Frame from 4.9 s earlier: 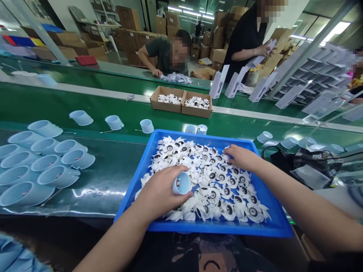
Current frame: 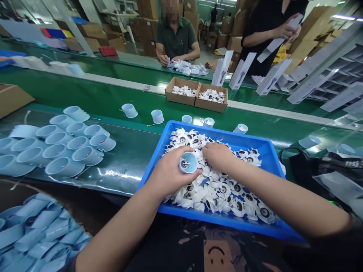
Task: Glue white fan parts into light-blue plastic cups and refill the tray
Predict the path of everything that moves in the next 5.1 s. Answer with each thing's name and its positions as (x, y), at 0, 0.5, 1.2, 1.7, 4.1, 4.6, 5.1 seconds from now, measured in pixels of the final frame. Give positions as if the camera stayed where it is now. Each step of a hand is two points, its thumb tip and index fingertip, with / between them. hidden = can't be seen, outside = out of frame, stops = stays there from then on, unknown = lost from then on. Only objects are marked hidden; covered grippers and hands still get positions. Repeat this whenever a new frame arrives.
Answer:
white glue bottle: (358, 169) (358, 169) (358, 169) (358, 169) hidden outside (350, 186)
light-blue plastic cup: (188, 162) (189, 165) (209, 178) (231, 188) (206, 124) stops
light-blue plastic cup: (187, 119) (187, 119) (187, 119) (187, 119) (258, 214) (225, 190) (195, 173)
white fan part: hidden hidden (246, 178) (236, 189) hidden hidden hidden
left hand: (198, 171)/(194, 153) (198, 173)/(195, 155) (214, 193)/(214, 164) (234, 204)/(241, 174) (272, 233)/(263, 203) (235, 212)/(235, 174) (205, 183)/(201, 161)
right hand: (204, 157)/(204, 153) (204, 158)/(205, 153) (253, 182)/(240, 171) (241, 195)/(238, 185) unknown

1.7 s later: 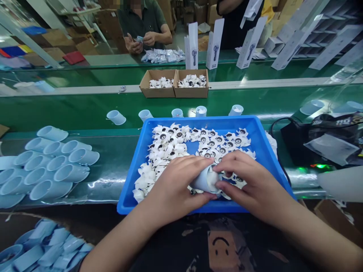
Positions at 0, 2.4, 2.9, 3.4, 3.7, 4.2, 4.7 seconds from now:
white glue bottle: (346, 184) (351, 129) (329, 146) (315, 158) stops
light-blue plastic cup: (204, 179) (176, 115) stops
light-blue plastic cup: (178, 113) (232, 199) (201, 180) (172, 170) (174, 170) (174, 172) (194, 175)
left hand: (213, 194)/(217, 162) (249, 217)/(239, 188) (215, 201)/(213, 162) (186, 177)/(179, 155) (187, 179)/(181, 156) (187, 181)/(181, 157) (198, 189)/(198, 158)

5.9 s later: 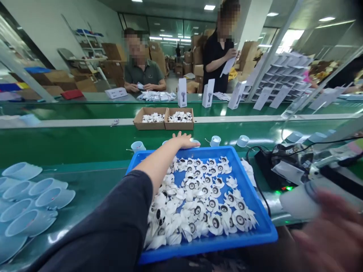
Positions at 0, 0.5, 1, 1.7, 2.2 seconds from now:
white glue bottle: (320, 193) (313, 184) (280, 167) (263, 158) (271, 178)
light-blue plastic cup: hidden (161, 131) (200, 219) (204, 224) (144, 207)
left hand: (195, 141)/(191, 134) (167, 138)/(163, 127) (217, 247)/(210, 198) (216, 244)/(210, 200) (158, 209)/(150, 191)

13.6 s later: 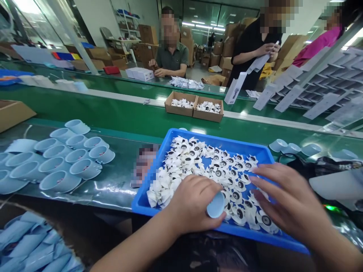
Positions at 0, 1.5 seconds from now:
light-blue plastic cup: (214, 204) (199, 176)
left hand: (224, 211)/(222, 190) (200, 187)/(201, 165)
right hand: (258, 193)/(247, 182) (236, 192)/(225, 185)

